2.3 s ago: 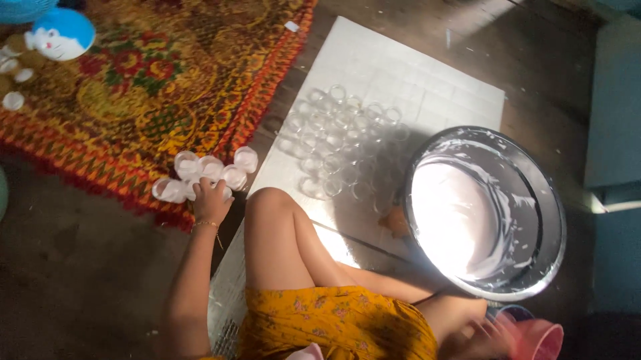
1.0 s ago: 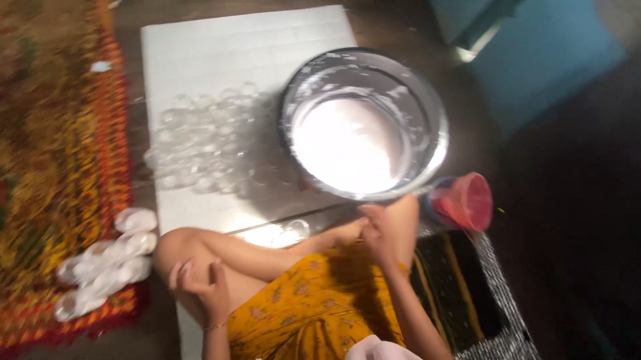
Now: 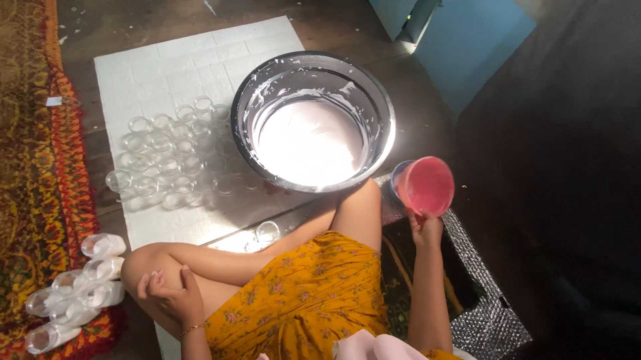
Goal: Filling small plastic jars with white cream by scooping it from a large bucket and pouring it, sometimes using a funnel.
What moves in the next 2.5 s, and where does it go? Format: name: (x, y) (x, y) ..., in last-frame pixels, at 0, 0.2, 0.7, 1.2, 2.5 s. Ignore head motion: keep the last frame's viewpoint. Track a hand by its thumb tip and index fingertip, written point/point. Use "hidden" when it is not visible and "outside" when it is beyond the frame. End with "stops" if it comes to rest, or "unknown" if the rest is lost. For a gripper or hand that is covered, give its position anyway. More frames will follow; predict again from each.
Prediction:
pink plastic funnel: (427, 186) (440, 188) (307, 222) (278, 237) (282, 218)
red plastic spoon: hidden (408, 202) (408, 202) (408, 202) (421, 192)
left hand: (183, 269)/(159, 274) (184, 269)/(158, 275) (186, 273)/(157, 281) (193, 272)/(167, 278) (258, 224)/(261, 232)
right hand: (423, 212)/(423, 206) (433, 216)/(432, 210) (331, 228)/(329, 209) (307, 239)/(312, 229) (432, 215)/(438, 206)

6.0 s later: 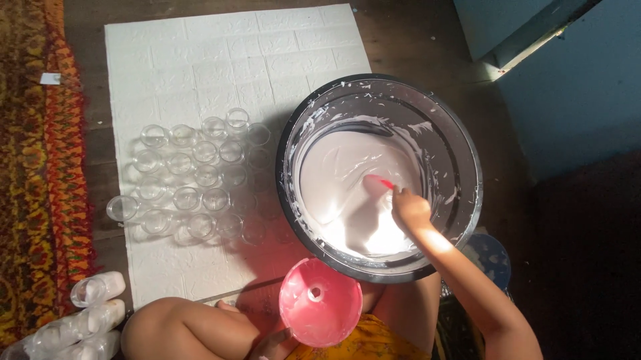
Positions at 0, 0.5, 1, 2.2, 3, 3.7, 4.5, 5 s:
pink plastic funnel: hidden hidden (317, 295) (319, 301) (320, 302) (324, 300) (327, 306) (327, 305)
red plastic spoon: (383, 184) (337, 226) (336, 226) (335, 315) (324, 315) (329, 290) (330, 291) (331, 321)
right hand: (398, 199)/(397, 190) (349, 233)/(351, 236) (356, 239)/(352, 242) (364, 351)/(357, 325) (358, 357)/(353, 335) (368, 321)/(351, 298) (362, 331)/(350, 302) (360, 338)/(363, 342)

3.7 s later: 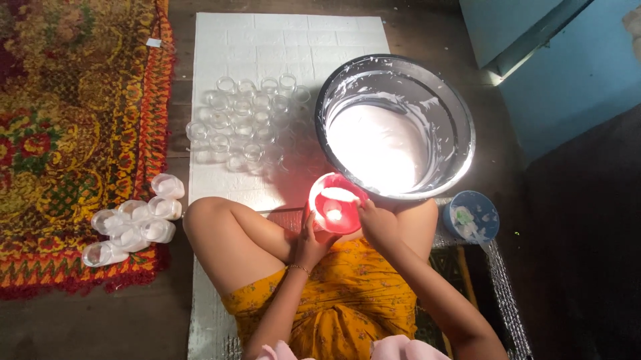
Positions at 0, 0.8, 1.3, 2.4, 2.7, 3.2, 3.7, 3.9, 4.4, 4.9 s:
red plastic spoon: (343, 196) (344, 199) (342, 214) (340, 207) (339, 205) (338, 208) (340, 211) (334, 197) (339, 203) (337, 210)
left hand: (341, 236)/(315, 211) (342, 236)/(318, 212) (342, 237)/(319, 213) (341, 238)/(319, 214) (340, 236)/(318, 214) (339, 238)/(316, 215) (340, 237)/(319, 215) (340, 237)/(320, 215) (341, 236)/(324, 218) (338, 232)/(323, 222)
right hand: (371, 224)/(360, 203) (365, 234)/(358, 208) (363, 230)/(365, 232) (362, 229)/(362, 227) (360, 231)/(358, 219) (365, 233)/(360, 223) (367, 220)/(364, 222) (359, 212)/(355, 210) (360, 230)/(359, 218) (361, 227)/(356, 219)

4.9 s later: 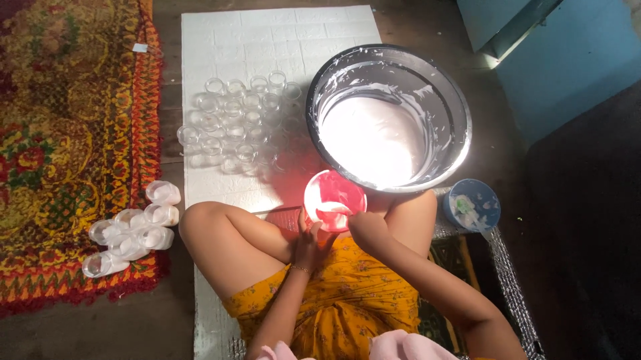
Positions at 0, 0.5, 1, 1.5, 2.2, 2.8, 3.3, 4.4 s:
red plastic spoon: (335, 209) (333, 204) (331, 204) (332, 203) (340, 194) (338, 189) (336, 190) (346, 196)
right hand: (361, 225)/(355, 217) (363, 211)/(359, 210) (358, 212)/(357, 214) (358, 203)/(356, 209) (366, 217)/(361, 204) (361, 219)/(353, 199) (361, 216)/(352, 201) (364, 225)/(362, 216)

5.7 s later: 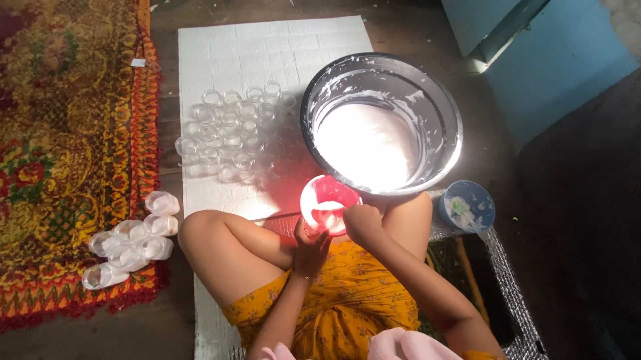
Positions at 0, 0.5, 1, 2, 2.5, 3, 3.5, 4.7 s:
red plastic spoon: (330, 207) (335, 207) (333, 194) (334, 197) (332, 206) (334, 201) (323, 212) (332, 199)
right hand: (353, 222)/(354, 219) (357, 228)/(352, 216) (354, 221)/(349, 206) (354, 223)/(351, 213) (358, 220)/(352, 214) (346, 221)/(345, 211) (343, 230)/(339, 220) (342, 218)/(344, 207)

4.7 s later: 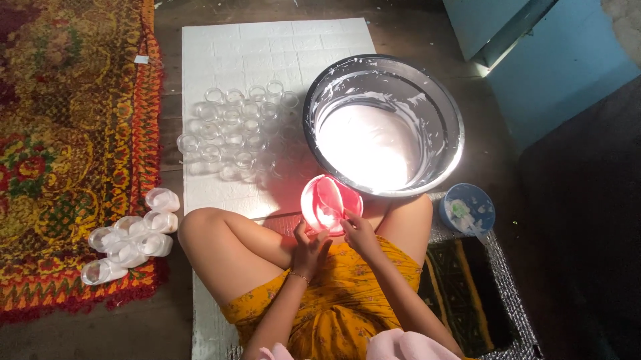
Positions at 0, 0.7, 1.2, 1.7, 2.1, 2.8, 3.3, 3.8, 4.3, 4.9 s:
red plastic spoon: (333, 201) (325, 205) (339, 201) (345, 196) (335, 209) (333, 217) (334, 205) (329, 193) (321, 207) (329, 210)
right hand: (342, 220)/(344, 209) (343, 228)/(342, 213) (361, 240)/(359, 217) (369, 226)/(359, 204) (359, 232)/(353, 218) (357, 234)/(355, 231) (363, 229)/(352, 213) (352, 204)/(349, 206) (345, 214)/(341, 213) (351, 208)/(348, 209)

